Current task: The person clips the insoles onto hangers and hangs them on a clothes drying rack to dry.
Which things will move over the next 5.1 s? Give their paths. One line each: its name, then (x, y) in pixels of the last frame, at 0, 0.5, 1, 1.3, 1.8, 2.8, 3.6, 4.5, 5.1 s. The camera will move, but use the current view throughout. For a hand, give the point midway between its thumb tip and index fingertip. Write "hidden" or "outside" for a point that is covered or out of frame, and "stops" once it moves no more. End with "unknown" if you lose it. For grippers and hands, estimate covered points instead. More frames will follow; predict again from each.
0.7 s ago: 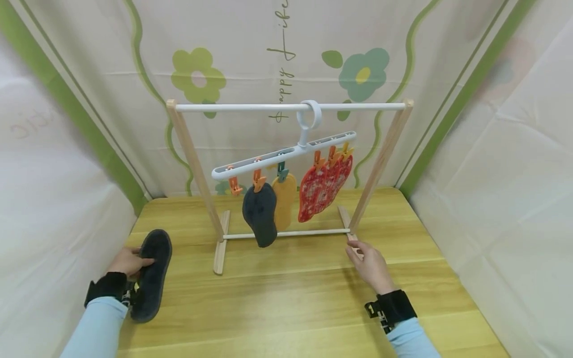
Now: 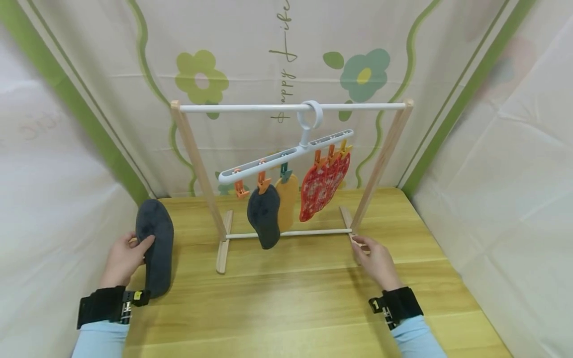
dark navy insole: (158, 247) (181, 239) (212, 243) (224, 242) (233, 240) (228, 235) (235, 238) (237, 234) (239, 230)
left hand: (146, 236) (167, 230) (202, 239) (216, 239) (224, 238) (220, 231) (226, 235) (230, 229) (231, 224)
right hand: (355, 243) (350, 233) (326, 214) (294, 204) (249, 195) (225, 179) (225, 179) (226, 180) (229, 180)

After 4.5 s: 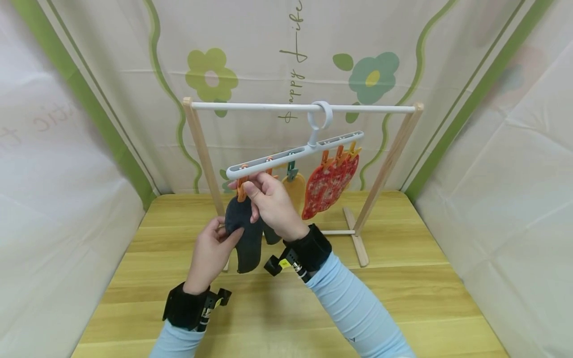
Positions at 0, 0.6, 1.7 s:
dark navy insole: (245, 233) (246, 229) (246, 216)
left hand: (238, 227) (239, 222) (238, 211)
right hand: (237, 178) (240, 179) (312, 219)

